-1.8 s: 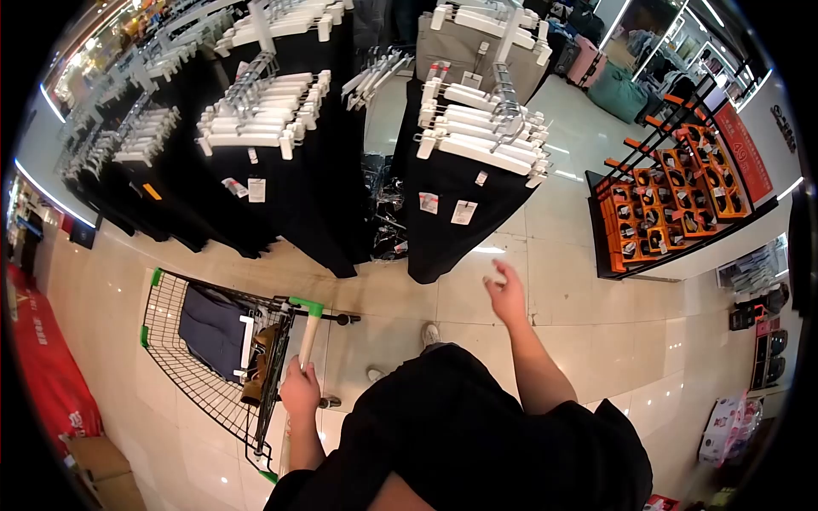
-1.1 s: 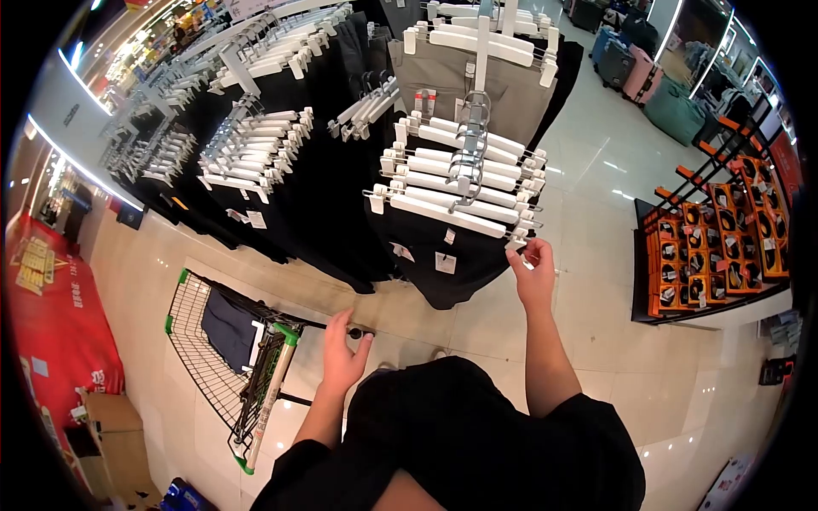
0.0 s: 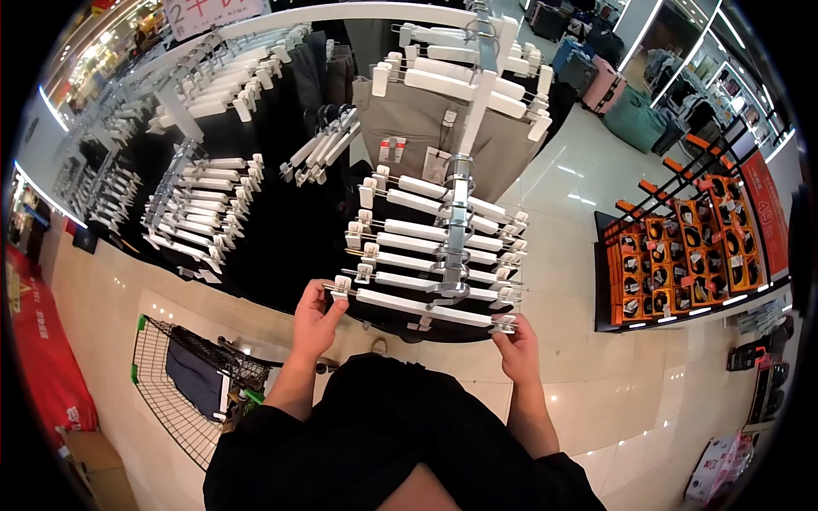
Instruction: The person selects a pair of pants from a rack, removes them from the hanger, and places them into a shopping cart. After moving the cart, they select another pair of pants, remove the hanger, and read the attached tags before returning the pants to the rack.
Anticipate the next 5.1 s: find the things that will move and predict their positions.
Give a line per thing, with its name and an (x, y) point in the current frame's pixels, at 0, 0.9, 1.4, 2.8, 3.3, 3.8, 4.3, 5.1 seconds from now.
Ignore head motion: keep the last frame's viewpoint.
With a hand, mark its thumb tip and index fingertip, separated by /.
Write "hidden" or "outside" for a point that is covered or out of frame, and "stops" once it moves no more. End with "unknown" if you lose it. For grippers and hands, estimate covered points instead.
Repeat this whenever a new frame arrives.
black pants on white clip hanger: (419, 324) (416, 457) (380, 502) outside outside (341, 506) outside outside
left hand: (346, 302)/(339, 289) (352, 463)/(355, 440) (325, 509)/(323, 491) outside outside outside outside (268, 482)/(275, 469)
right hand: (492, 334)/(495, 320) (498, 456)/(480, 431) (462, 498)/(443, 472) outside outside outside/(344, 510) outside outside

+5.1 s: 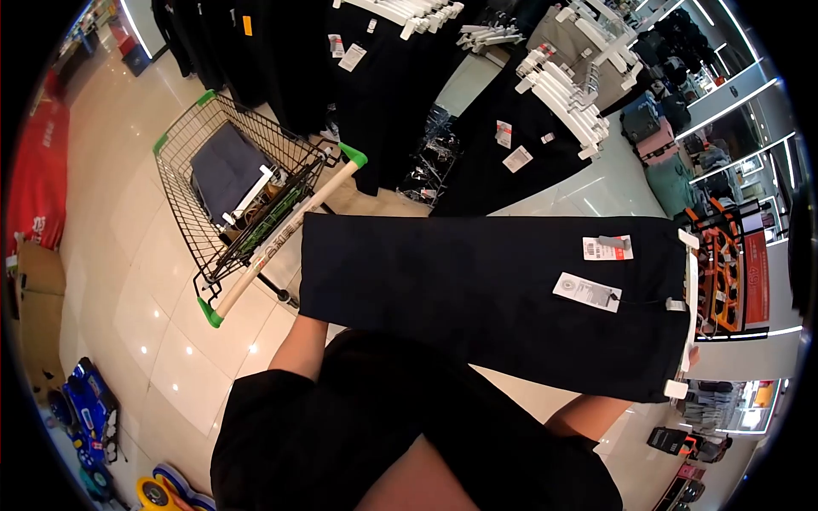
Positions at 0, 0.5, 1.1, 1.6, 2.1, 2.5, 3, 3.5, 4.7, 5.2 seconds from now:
black pants on white clip hanger: (524, 296) (487, 285) (387, 298) (339, 287) (440, 341) (505, 373) (533, 400) (536, 393) (519, 388) (510, 401)
left hand: (326, 222)/(342, 212) (345, 212)/(344, 189) (433, 269)/(438, 261) (330, 282)/(353, 242) (380, 369)/(404, 382) (488, 406)/(495, 408) (539, 421)/(536, 419) (533, 418)/(530, 417) (518, 402)/(521, 400) (518, 410)/(521, 405)
right hand: (694, 353)/(678, 330) (626, 309)/(612, 303) (411, 312)/(419, 285) (448, 319)/(452, 298) (471, 350)/(469, 330) (512, 369)/(510, 354) (533, 373)/(531, 364) (538, 372)/(540, 359) (527, 364)/(528, 352) (519, 378)/(516, 370)

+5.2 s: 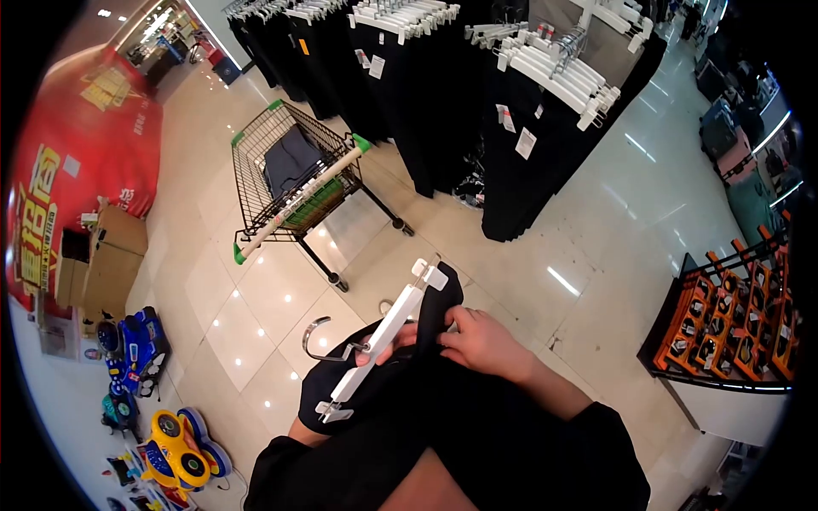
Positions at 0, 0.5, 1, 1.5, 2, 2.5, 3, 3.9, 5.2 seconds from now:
black pants on white clip hanger: (403, 360) (393, 353) (388, 327) (392, 325) (396, 317) (350, 335) (385, 297) (396, 320) (375, 311)
left hand: (370, 349)/(388, 354) (347, 349)/(363, 352) (331, 309)/(350, 330) (338, 306)/(358, 328) (340, 302)/(360, 324) (345, 269)/(360, 282) (316, 291)/(350, 313) (306, 301)/(328, 339) (283, 302)/(312, 313)
right hand: (449, 354)/(443, 342) (445, 343)/(439, 340) (445, 320)/(428, 319) (449, 325)/(428, 317) (461, 324)/(444, 316) (433, 345)/(426, 317) (456, 278)/(466, 239) (459, 303)/(447, 275) (438, 325)/(438, 300)

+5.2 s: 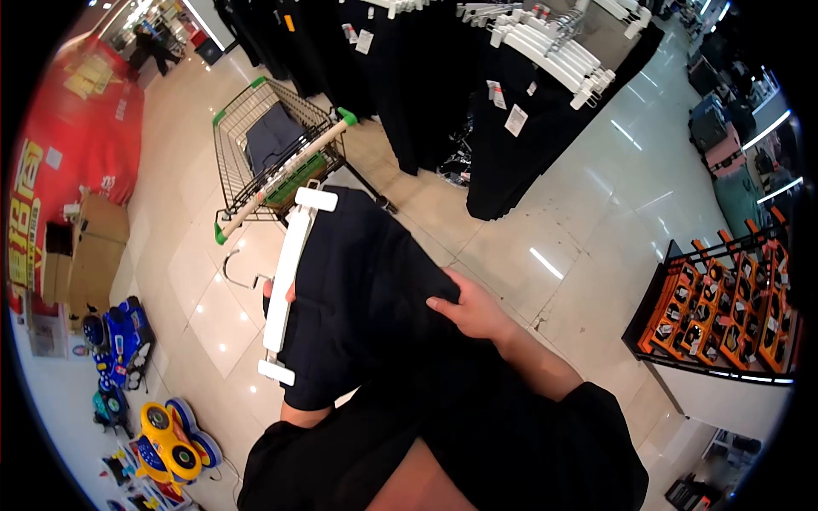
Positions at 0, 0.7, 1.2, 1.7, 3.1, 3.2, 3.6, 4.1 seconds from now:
black pants on white clip hanger: (364, 287) (367, 295) (363, 307) (375, 298) (392, 296) (400, 299) (406, 271) (369, 245)
left hand: (266, 280)/(298, 291) (308, 273)/(336, 286) (387, 275)/(390, 268) (394, 272)/(401, 272) (370, 280)/(366, 245) (366, 279)/(365, 260) (367, 271)/(353, 268) (329, 254)/(338, 250)
right hand: (430, 302)/(430, 276) (432, 300)/(443, 266) (417, 328)/(414, 294) (434, 309)/(433, 300) (449, 308)/(435, 296) (456, 305)/(439, 294) (494, 243)/(491, 213) (474, 286)/(470, 268)

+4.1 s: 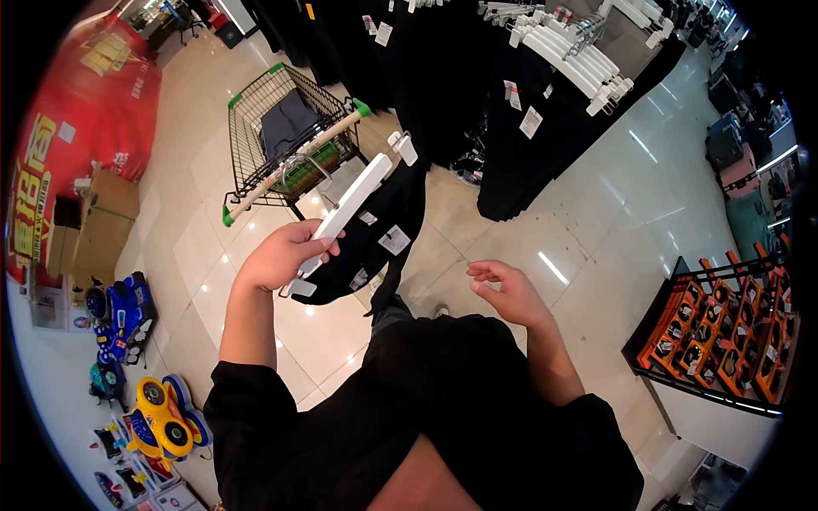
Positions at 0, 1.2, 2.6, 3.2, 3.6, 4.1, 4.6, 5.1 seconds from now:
black pants on white clip hanger: (371, 236) (440, 252) (360, 280) (441, 258) (442, 256) (391, 265) (393, 217) (423, 144)
left hand: (330, 243)/(340, 239) (403, 189)/(431, 195) (122, 253)/(160, 204) (163, 256)/(206, 216) (161, 255)/(208, 216) (215, 242)/(275, 215) (309, 172)/(358, 175) (355, 131)/(401, 136)
right hand: (474, 286)/(472, 267) (497, 318)/(498, 308) (503, 240)/(514, 225) (597, 192)/(614, 180) (620, 181)/(636, 161) (631, 146)/(625, 133) (479, 195)/(475, 184) (490, 130)/(521, 94)

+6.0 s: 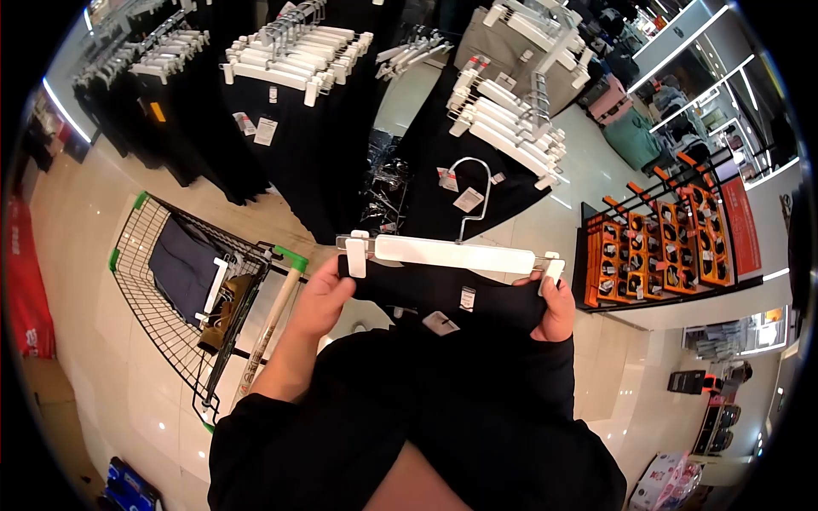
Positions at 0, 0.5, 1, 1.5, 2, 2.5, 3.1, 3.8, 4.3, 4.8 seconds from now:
black pants on white clip hanger: (447, 294) (407, 309) (404, 296) (397, 317) (376, 326) (405, 318) (408, 305) (401, 307) (412, 285) (414, 299)
left hand: (338, 271)/(366, 254) (318, 279)/(331, 274) (321, 301)/(330, 288) (312, 290)/(313, 268) (293, 288)/(295, 271) (295, 278)/(303, 266) (342, 265)/(350, 258) (361, 281)/(366, 271) (311, 262)/(318, 248) (299, 270)/(307, 254)
right hand: (551, 279)/(534, 276) (525, 292)/(496, 268) (543, 267)/(508, 252) (551, 310)/(519, 287) (503, 384)/(487, 335) (541, 274)/(477, 264) (469, 336)/(474, 312) (442, 350)/(434, 328) (491, 295)/(494, 270) (509, 288)/(495, 275)

